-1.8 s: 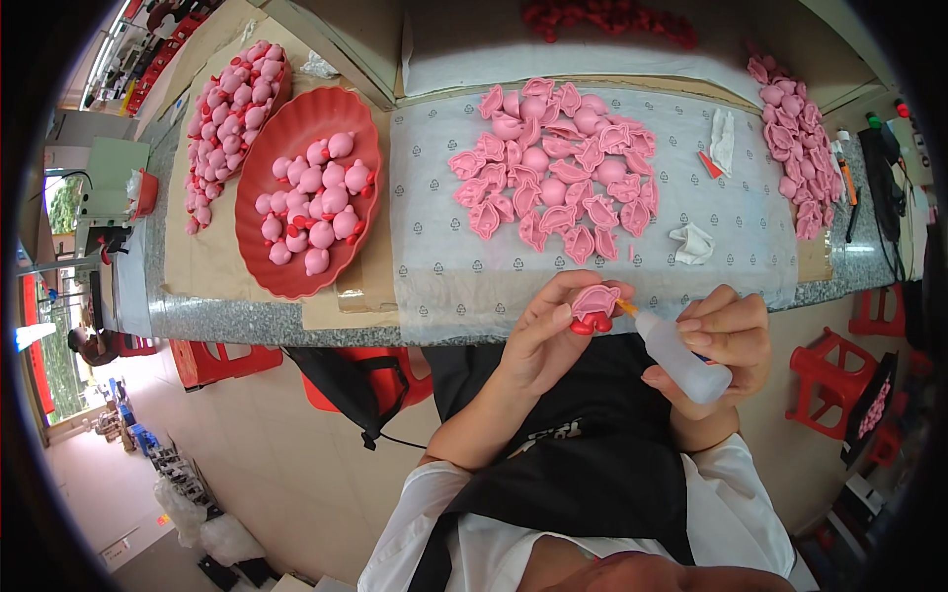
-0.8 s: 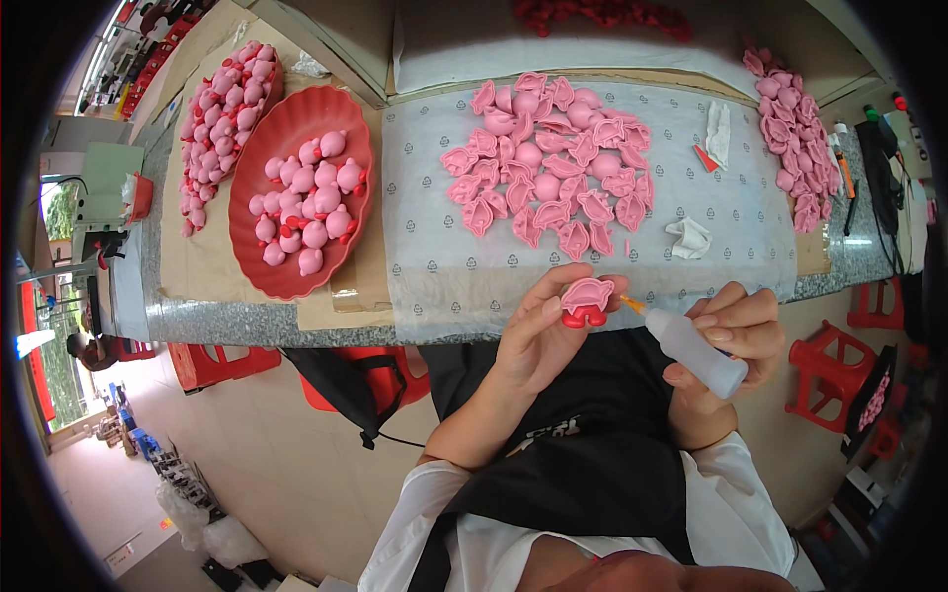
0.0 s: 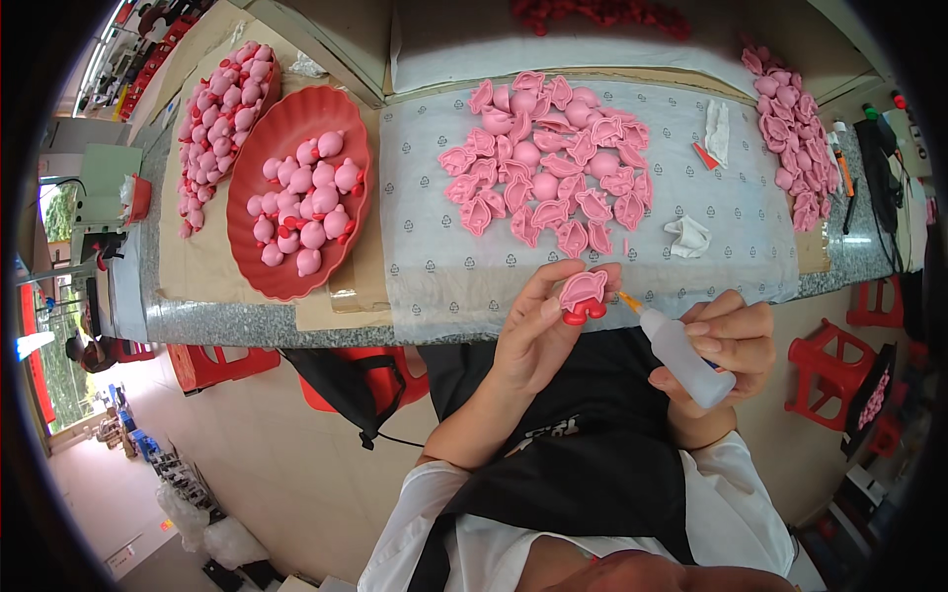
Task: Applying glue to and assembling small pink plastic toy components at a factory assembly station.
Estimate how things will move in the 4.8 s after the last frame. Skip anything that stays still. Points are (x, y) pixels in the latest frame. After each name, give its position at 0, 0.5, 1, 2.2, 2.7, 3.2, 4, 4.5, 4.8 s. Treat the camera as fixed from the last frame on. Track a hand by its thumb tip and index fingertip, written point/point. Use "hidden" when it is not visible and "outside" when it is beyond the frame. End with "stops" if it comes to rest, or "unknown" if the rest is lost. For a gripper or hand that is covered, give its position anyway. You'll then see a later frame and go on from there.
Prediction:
translucent glue bottle with orange nozzle: (686, 357) (663, 368) (675, 365) (672, 369) (666, 373) (662, 375) (662, 371) (760, 118) (753, 94)
pink toy shell with red feet: (582, 295) (585, 292) (579, 293) (581, 291) (587, 298) (588, 300) (594, 297) (522, 280) (504, 280)
left hand: (554, 306)/(579, 257) (557, 308)/(580, 261) (547, 303)/(577, 258) (550, 299)/(581, 256) (557, 306)/(584, 259) (560, 307)/(587, 260) (566, 305)/(592, 260) (490, 293)/(514, 248) (474, 292)/(493, 246)
right hand: (635, 381)/(700, 344) (615, 383)/(673, 356) (623, 390)/(688, 349) (619, 398)/(683, 356) (619, 411)/(681, 364) (614, 409)/(677, 365) (612, 402)/(677, 358) (745, 122)/(755, 103) (766, 60)/(773, 54)

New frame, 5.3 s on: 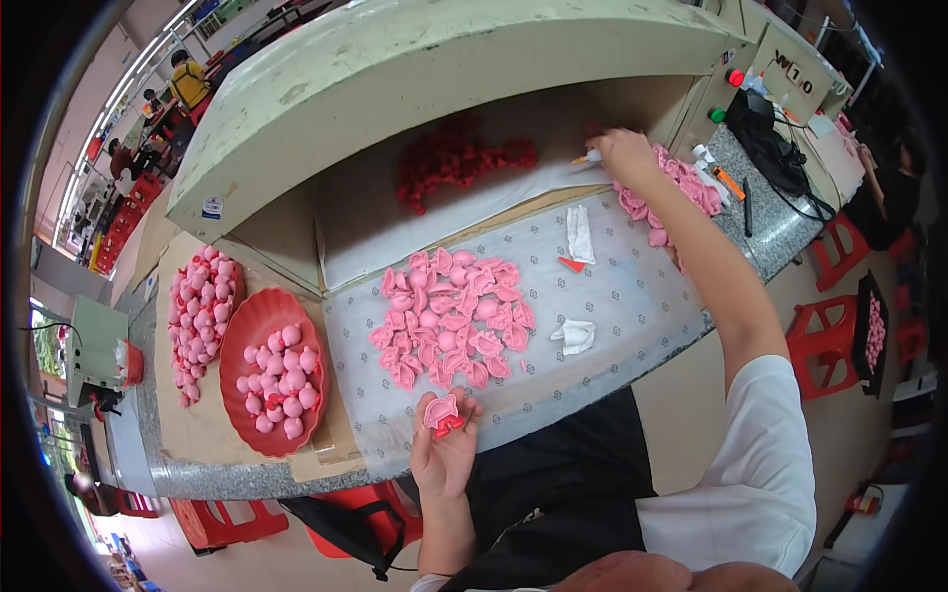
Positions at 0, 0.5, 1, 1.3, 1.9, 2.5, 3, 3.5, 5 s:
translucent glue bottle with orange nozzle: (595, 155) (661, 292) (610, 379) (573, 405) (567, 389) (553, 368) (546, 371) (546, 401) (556, 399)
pink toy shell with red feet: (441, 414) (466, 409) (513, 393) (515, 402) (528, 412) (521, 395) (514, 394) (499, 401) (502, 419)
rounded pink toy half shell: hidden (618, 284) (555, 377) (518, 401) (529, 405) (519, 386) (512, 385) (503, 397) (502, 416)
left hand: (420, 429)/(426, 396) (440, 420)/(453, 384) (488, 400)/(506, 364) (498, 404)/(508, 366) (520, 416)/(514, 368) (518, 410)/(523, 366) (514, 409)/(515, 365) (507, 412)/(493, 386) (517, 436)/(491, 400)
right hand: (608, 154)/(596, 144) (642, 288)/(630, 279) (565, 387)/(560, 353) (535, 418)/(518, 387) (540, 423)/(523, 388) (533, 387)/(511, 383) (526, 378)/(506, 378) (504, 415)/(508, 382) (523, 419)/(527, 406)

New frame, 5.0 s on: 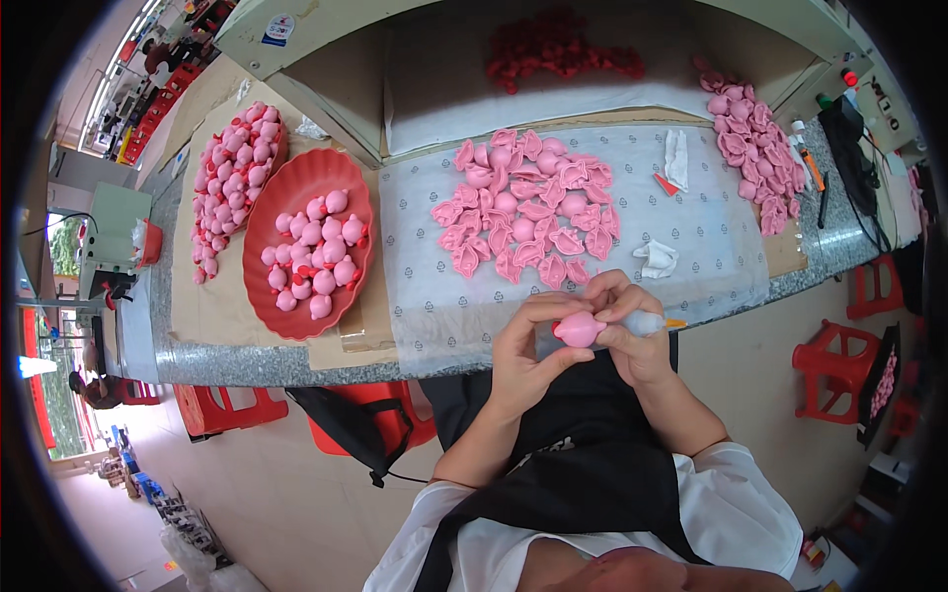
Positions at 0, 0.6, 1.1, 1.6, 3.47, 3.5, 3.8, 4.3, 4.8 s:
translucent glue bottle with orange nozzle: (641, 323) (691, 271) (630, 303) (628, 310) (645, 319) (645, 320) (647, 306) stops
pink toy shell with red feet: (578, 332) (568, 300) (585, 320) (576, 315) (580, 314) (580, 315) (583, 312) (593, 315) (579, 312)
rounded pink toy half shell: (578, 329) (564, 295) (566, 299) (568, 303) (580, 311) (580, 312) (583, 309) (592, 306) (577, 309)
crumpled white tissue: (656, 259) (656, 261) (585, 301) (589, 304) hidden hidden hidden hidden hidden
left hand: (588, 355)/(569, 307) (542, 295)/(578, 283) (560, 308)/(587, 285) (553, 307)/(584, 291) (558, 317)/(561, 298) (558, 318)/(561, 299) (590, 323)/(581, 289) (566, 299)/(597, 285) (582, 332)/(578, 285)
right hand: (601, 337)/(608, 323) (665, 275)/(657, 254) (591, 304)/(593, 286) (587, 318)/(595, 287) (591, 329)/(602, 310) (593, 331)/(602, 311) (599, 320)/(605, 298) (609, 330)/(598, 287) (606, 325)/(602, 286)

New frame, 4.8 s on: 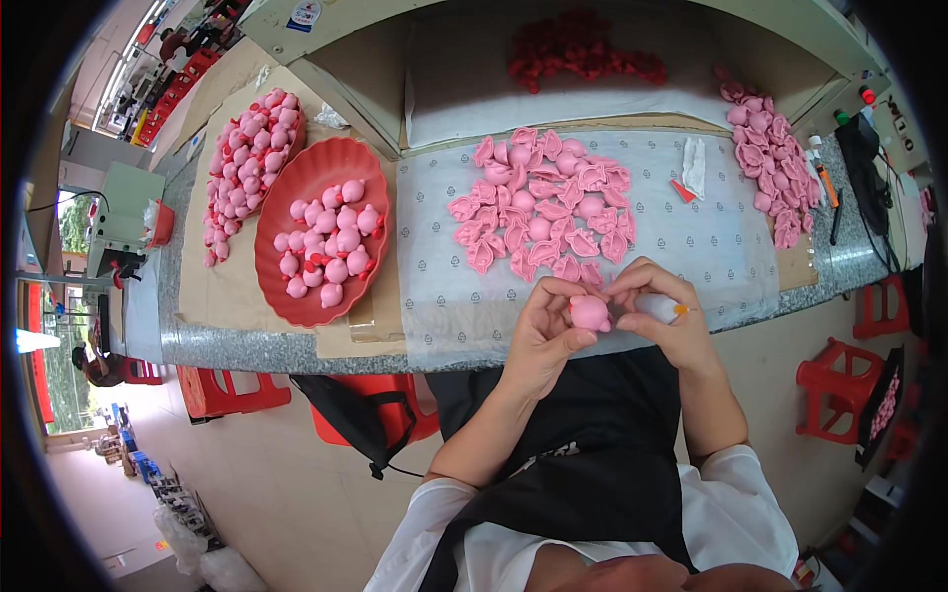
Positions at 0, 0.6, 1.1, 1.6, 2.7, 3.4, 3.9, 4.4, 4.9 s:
translucent glue bottle with orange nozzle: (658, 306) (631, 306) (615, 328) (613, 364) (638, 87) (671, 264) (643, 289) (630, 312) (634, 331)
pink toy shell with red feet: (590, 314) (583, 314) (573, 327) (556, 379) hidden hidden hidden hidden hidden
rounded pink toy half shell: (588, 311) (583, 311) (573, 326) (556, 378) hidden hidden hidden hidden hidden
crumpled white tissue: hidden hidden hidden (636, 305) (708, 187) stops
hollow pink toy half shell: hidden hidden hidden hidden hidden (595, 241) (593, 284) (578, 303) (587, 324)
red plastic toy feet piece: hidden hidden hidden hidden hidden (630, 244) (609, 270) (597, 301) (605, 323)
left hand: (592, 334)/(590, 287) (573, 318)/(585, 277) (568, 330)/(578, 303) (589, 402)/(587, 322) (593, 177)/(595, 162) (586, 239)/(590, 215) (585, 298)/(586, 266) (582, 312)/(578, 289) (585, 325)/(582, 317)
right hand: (616, 329)/(614, 290) (588, 329)/(593, 272) (579, 343)/(584, 310) (574, 387)/(570, 371) (637, 95)/(637, 76) (630, 258)/(632, 235) (603, 286)/(605, 262) (593, 315)/(594, 289) (590, 339)/(595, 316)

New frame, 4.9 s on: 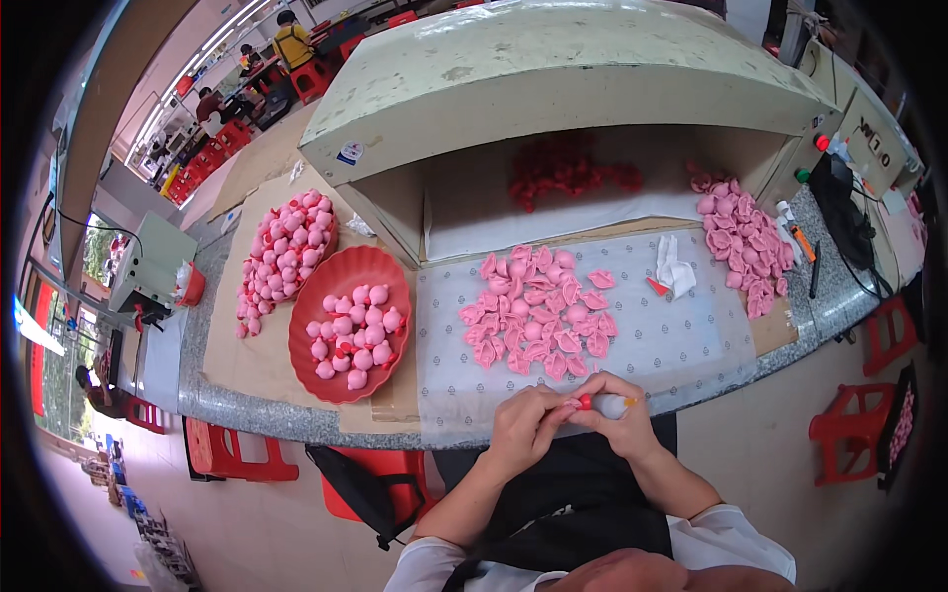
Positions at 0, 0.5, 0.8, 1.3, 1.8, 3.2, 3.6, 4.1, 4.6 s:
translucent glue bottle with orange nozzle: (610, 406) (613, 398) (616, 392) (609, 391) (641, 377) (616, 433) (607, 439) (601, 447) (608, 437)
hollow pink toy half shell: (570, 403) (573, 401) (574, 399) (575, 396) (544, 388) hidden hidden (566, 400) (563, 401)
red plastic toy feet piece: (585, 401) (588, 402) (589, 393) (586, 401) (546, 405) hidden hidden (562, 417) (561, 416)
left hand: (568, 404)/(565, 397) (579, 393)/(567, 393) (583, 384)/(574, 383) (576, 420)/(572, 379) (521, 395)/(546, 365) unknown
right hand: (573, 415)/(577, 396) (575, 416)/(577, 396) (578, 404)/(584, 389) (587, 396)/(588, 391) (632, 393)/(641, 362) (582, 459)/(617, 419) (577, 464)/(607, 422) (576, 463)/(603, 431) (578, 454)/(606, 425)

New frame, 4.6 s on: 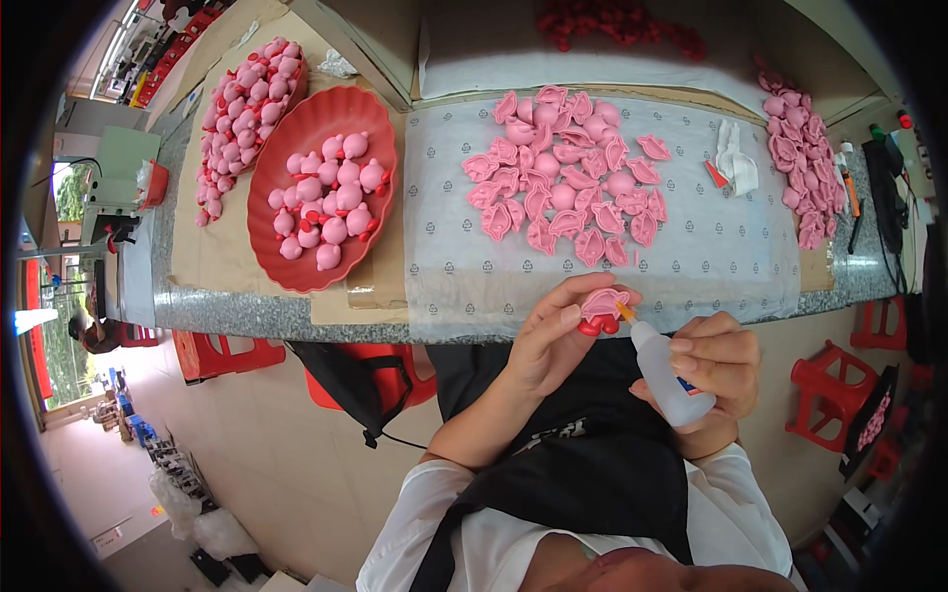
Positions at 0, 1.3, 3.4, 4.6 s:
translucent glue bottle with orange nozzle: (670, 376) (694, 359) (691, 371) (710, 327)
hollow pink toy half shell: (603, 303) (597, 300) hidden (581, 296)
right hand: (623, 388)/(675, 364) (642, 376)/(709, 341) (642, 387)/(701, 358) (701, 343)/(722, 305)

